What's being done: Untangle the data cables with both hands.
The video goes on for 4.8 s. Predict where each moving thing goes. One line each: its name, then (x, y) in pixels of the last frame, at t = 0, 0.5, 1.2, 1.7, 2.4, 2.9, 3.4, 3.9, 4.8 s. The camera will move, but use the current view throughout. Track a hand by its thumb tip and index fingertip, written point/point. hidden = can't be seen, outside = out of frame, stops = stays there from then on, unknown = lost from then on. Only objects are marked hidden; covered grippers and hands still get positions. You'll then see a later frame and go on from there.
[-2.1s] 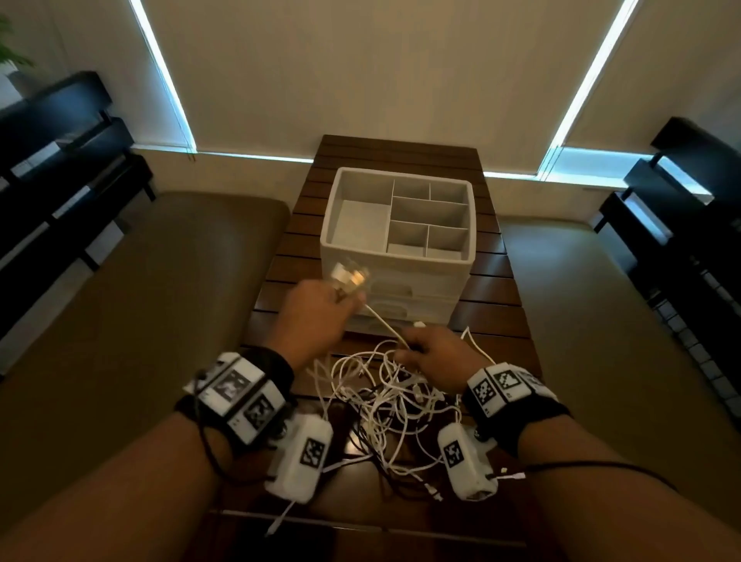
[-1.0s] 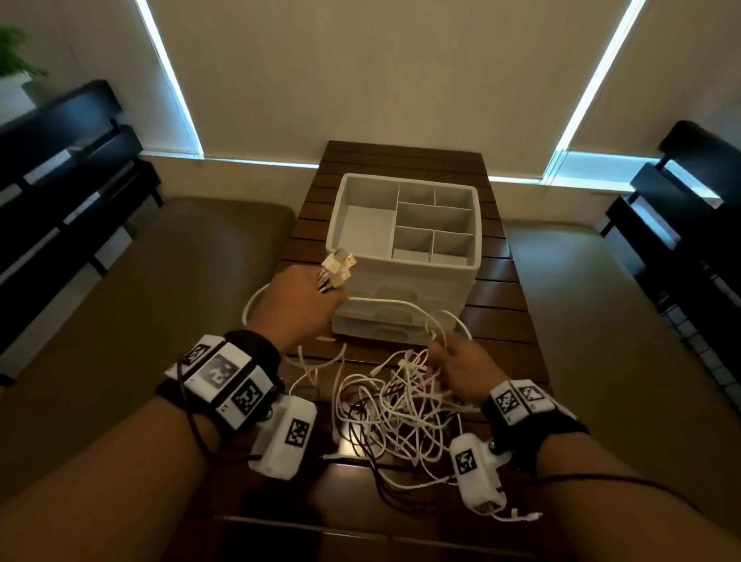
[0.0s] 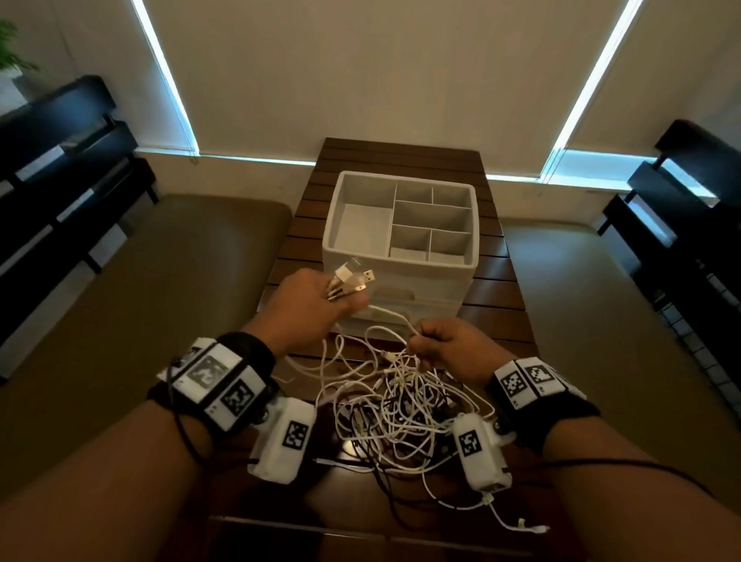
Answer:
tangled bunch of white and black data cables: (390, 403) (388, 401) (367, 403) (379, 396) (388, 413) (384, 418) (378, 405) (390, 407) (385, 402)
left hand: (368, 297)/(347, 318) (303, 258)/(278, 274) (332, 346)/(306, 358) (344, 323)/(329, 332) (401, 306)/(400, 331) (361, 259)/(359, 303) (377, 336)/(365, 353) (275, 262)/(270, 277) (330, 350)/(311, 348)
right hand: (408, 339)/(408, 353) (406, 456)/(384, 448) (392, 348)/(401, 369) (408, 334)/(404, 336) (381, 344)/(392, 346) (381, 361)/(391, 377) (375, 327)/(363, 324) (407, 321)/(418, 331) (427, 318)/(433, 328)

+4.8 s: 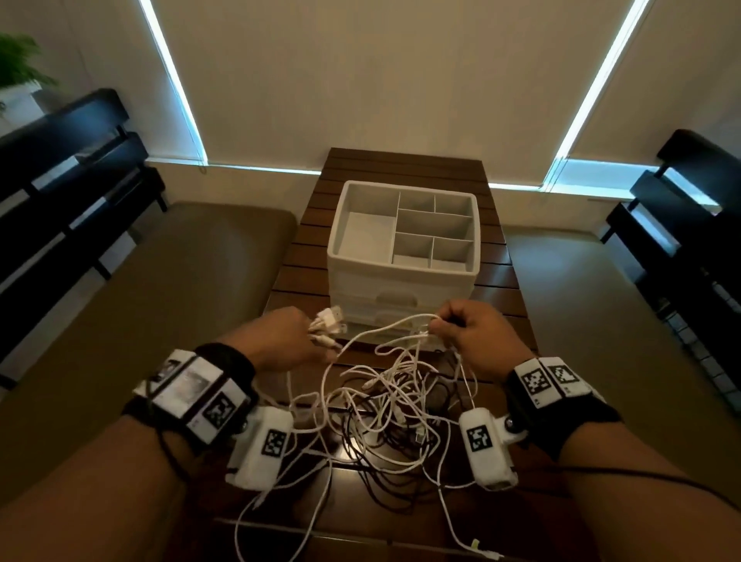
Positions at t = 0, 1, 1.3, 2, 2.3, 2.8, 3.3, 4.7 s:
left hand: (335, 354)/(316, 352) (338, 315)/(337, 316) (380, 333)/(378, 329) (383, 327)/(374, 334) (370, 326)/(361, 327) (358, 299)/(346, 311) (378, 306)/(372, 315) (345, 361)/(331, 367)
right hand: (429, 323)/(435, 333) (408, 353)/(411, 355) (389, 344)/(382, 340) (399, 366)/(395, 364) (408, 337)/(404, 340) (404, 312)/(404, 327) (399, 317)/(397, 328) (467, 337)/(462, 338)

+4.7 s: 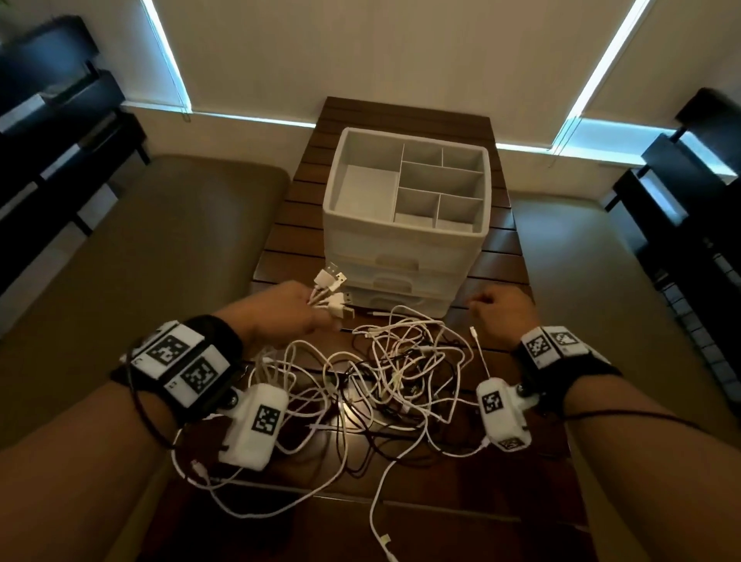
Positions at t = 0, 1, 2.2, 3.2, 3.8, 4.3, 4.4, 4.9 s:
tangled bunch of white and black data cables: (394, 373) (392, 364) (373, 378) (392, 376) (391, 376) (390, 376) (385, 372) (394, 377)
left hand: (341, 325)/(326, 331) (340, 240)/(333, 261) (376, 251)/(361, 270) (318, 252)/(309, 252) (348, 273)/(340, 271) (358, 289)/(354, 273) (402, 300)/(384, 286) (307, 242)/(289, 236)
right hand: (470, 302)/(464, 304) (428, 297)/(424, 292) (372, 333)/(382, 340) (397, 284)/(395, 297) (391, 288)/(397, 298) (393, 275)/(400, 281) (394, 273)/(398, 281) (433, 299)/(437, 306)

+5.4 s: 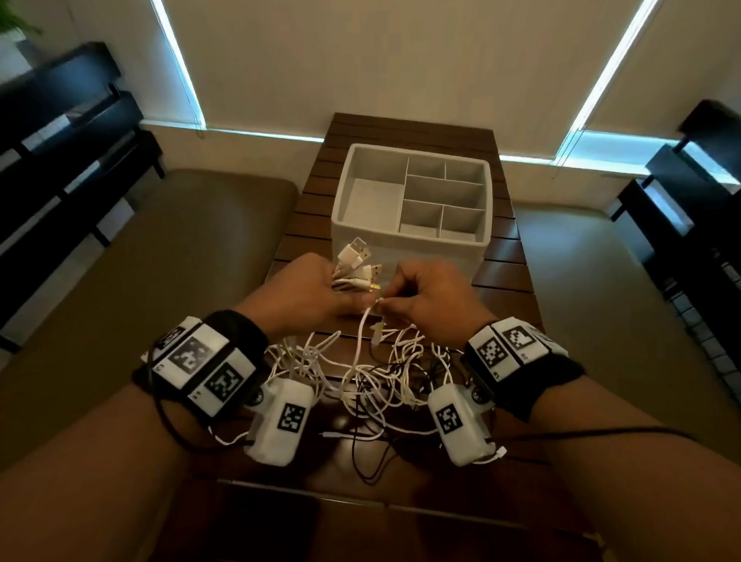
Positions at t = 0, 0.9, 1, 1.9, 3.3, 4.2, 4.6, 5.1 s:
tangled bunch of white and black data cables: (376, 377) (412, 388) (416, 386) (417, 381) (381, 371) (390, 384) (380, 384) (389, 371)
left hand: (378, 302)/(358, 310) (374, 396)/(351, 399) (384, 399)/(358, 406) (376, 409)/(345, 420) (396, 310)/(390, 310) (309, 260)/(283, 277) (380, 307)/(367, 312) (369, 338)/(348, 339)
right hand: (375, 303)/(389, 301) (527, 404)/(530, 399) (519, 429)/(524, 422) (478, 427)/(477, 420) (397, 278)/(404, 278) (396, 331)/(405, 344) (389, 332)/(376, 330) (389, 291)/(398, 302)

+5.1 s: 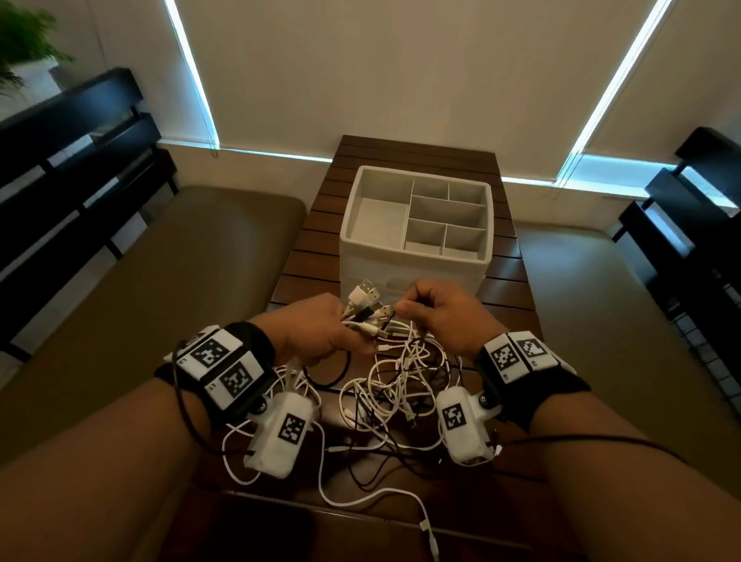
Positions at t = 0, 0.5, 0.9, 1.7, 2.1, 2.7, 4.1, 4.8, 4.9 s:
tangled bunch of white and black data cables: (394, 382) (405, 383) (401, 381) (400, 387) (399, 376) (401, 378) (386, 370) (372, 385) (373, 386)
left hand: (375, 349)/(356, 350) (301, 303)/(282, 312) (301, 285)/(299, 297) (305, 287)/(296, 299) (337, 347)/(330, 342) (364, 408)/(340, 411) (400, 316)/(401, 327) (357, 273)/(361, 302) (347, 271)/(349, 300)
right hand: (395, 305)/(403, 315) (422, 323)/(427, 331) (413, 326)/(421, 335) (451, 317)/(452, 322) (386, 445)/(376, 437) (409, 426)/(426, 428) (420, 304)/(421, 298) (377, 347)/(382, 354) (389, 348)/(396, 354)

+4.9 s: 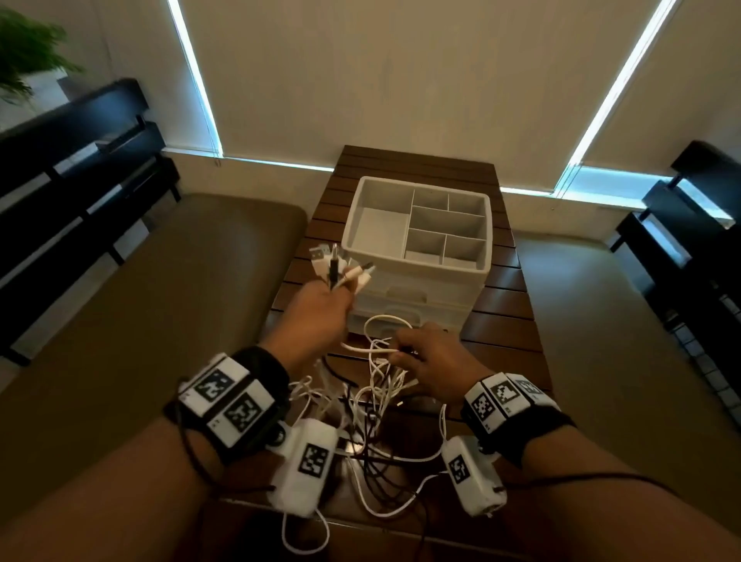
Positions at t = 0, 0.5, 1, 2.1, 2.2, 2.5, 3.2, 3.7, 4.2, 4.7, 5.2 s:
tangled bunch of white and black data cables: (373, 394) (367, 393) (385, 384) (402, 369) (404, 371) (400, 376) (396, 371) (394, 361) (395, 366) (386, 374) (402, 371)
left hand: (349, 280)/(350, 308) (345, 287)/(352, 303) (346, 309)/(339, 320) (300, 285)/(296, 293) (300, 284)/(303, 278) (396, 330)/(379, 339) (372, 296)/(360, 314) (347, 294)/(341, 309) (351, 275)/(343, 297) (349, 258)/(344, 275) (345, 292)/(339, 287)
right hand: (389, 356)/(396, 362) (385, 337)/(396, 355) (395, 344)/(396, 352) (419, 332)/(420, 342) (417, 327)/(413, 339) (392, 327)/(381, 327) (416, 334)/(418, 332) (418, 326)/(419, 324) (421, 341)/(429, 345) (408, 354)/(417, 361) (410, 320)/(412, 323)

